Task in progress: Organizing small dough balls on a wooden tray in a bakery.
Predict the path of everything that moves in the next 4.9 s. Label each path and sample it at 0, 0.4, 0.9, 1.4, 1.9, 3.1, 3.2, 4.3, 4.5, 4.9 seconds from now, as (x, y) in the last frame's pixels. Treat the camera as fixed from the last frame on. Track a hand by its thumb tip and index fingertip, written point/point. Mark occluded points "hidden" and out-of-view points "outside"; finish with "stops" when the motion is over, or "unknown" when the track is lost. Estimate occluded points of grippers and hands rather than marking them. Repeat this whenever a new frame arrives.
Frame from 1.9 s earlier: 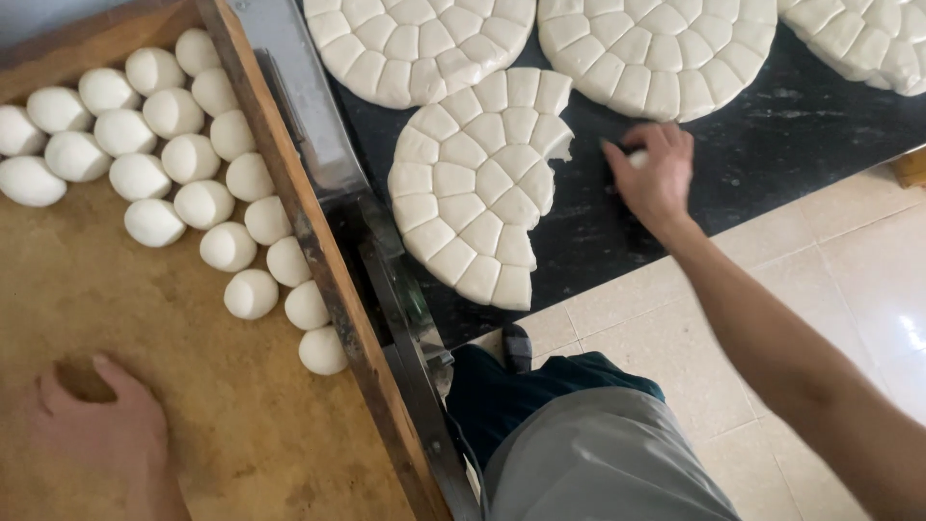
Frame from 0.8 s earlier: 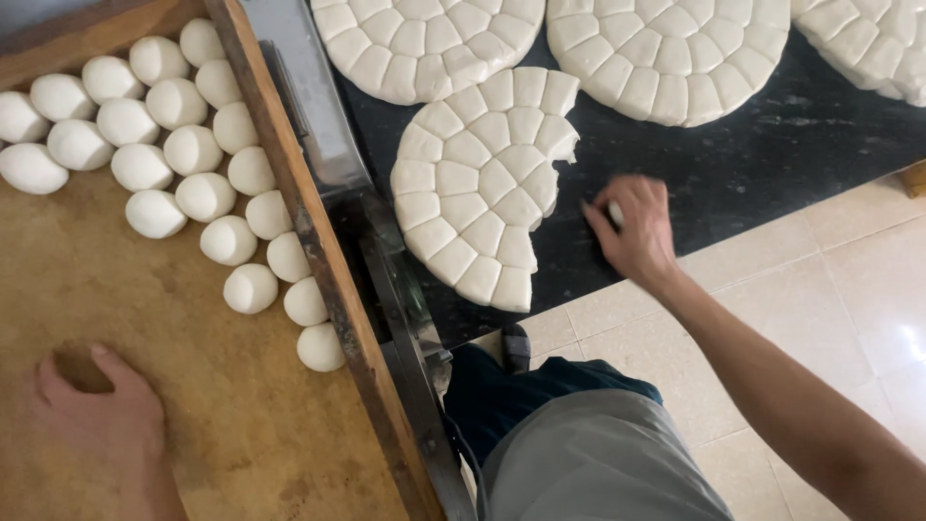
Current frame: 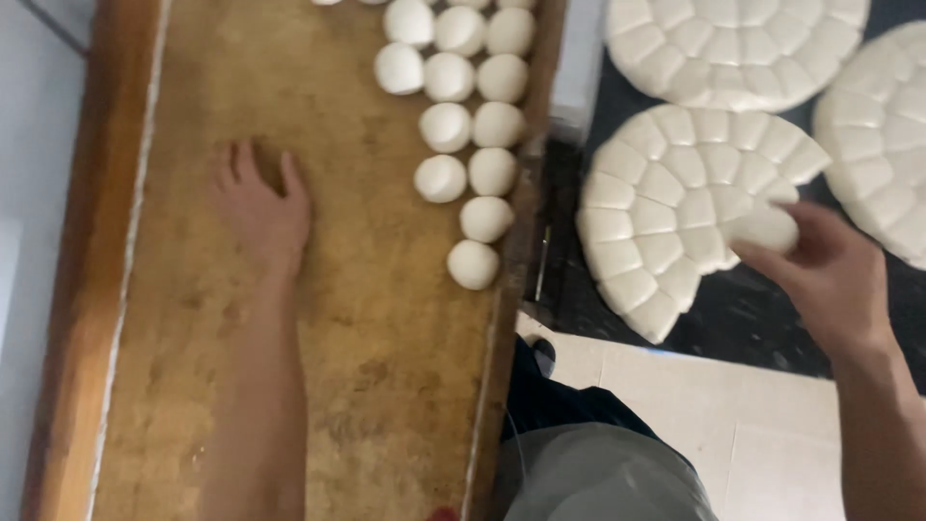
small white dough ball: (765, 227) (401, 120) stops
small white dough ball: (655, 318) (655, 318) (655, 318) (639, 305) (834, 359) (822, 266) (791, 271) (771, 340) (848, 278) (789, 279)
left hand: (288, 159)/(247, 144) (293, 163)/(247, 148) (287, 167)/(247, 149) (301, 165)/(268, 148) (295, 166)/(263, 150) (297, 160)/(263, 147) (296, 161)/(262, 146) (296, 155)/(257, 144) (297, 158)/(273, 143) (275, 141)/(236, 120)
right hand: (743, 258)/(781, 208) (414, 138)/(373, 97) (653, 195)/(663, 183) (626, 308)/(648, 320) (822, 349)/(844, 336) (798, 251)/(812, 259) (769, 248)/(788, 253) (755, 328)/(765, 329) (828, 260)/(844, 266) (775, 294)/(802, 272)

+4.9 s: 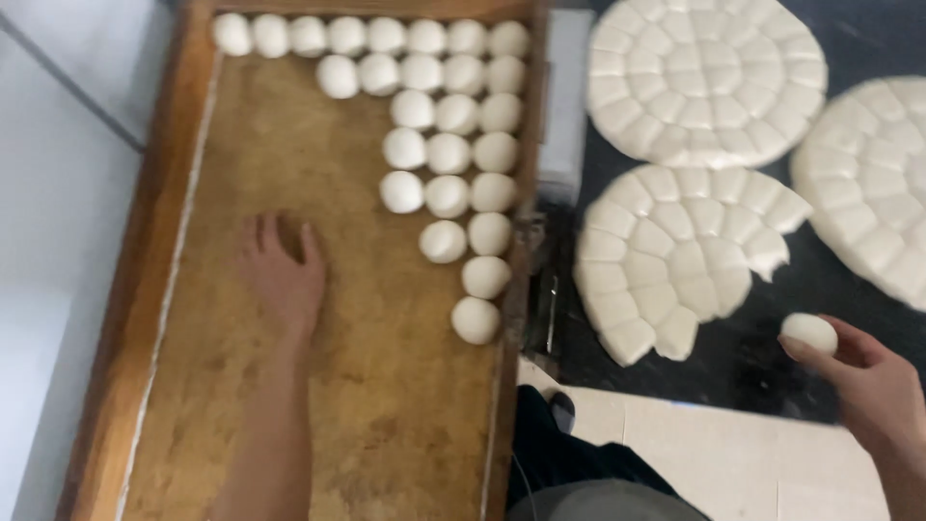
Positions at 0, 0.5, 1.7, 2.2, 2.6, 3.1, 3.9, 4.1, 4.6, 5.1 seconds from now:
small white dough ball: (809, 334) (341, 67) (324, 90) stops
small white dough ball: (765, 252) hidden (779, 252) (906, 358) (856, 387) (854, 403) (794, 388) (859, 354) (854, 331) (855, 329)
left hand: (308, 232)/(275, 217) (316, 224)/(275, 209) (331, 242)/(301, 228) (325, 240)/(291, 228) (335, 245)/(306, 232) (327, 251)/(300, 241) (328, 242)/(300, 233) (326, 244)/(298, 234) (328, 245)/(303, 233) (329, 242)/(312, 236)
right hand: (795, 351)/(819, 327) (352, 82)/(325, 37) (752, 244)/(766, 266) (897, 347)/outside (833, 379)/(841, 378) (828, 393)/(839, 385) (755, 374)/(770, 373) (829, 335)/(846, 342) (822, 310)/(838, 317) (818, 306)/(844, 312)

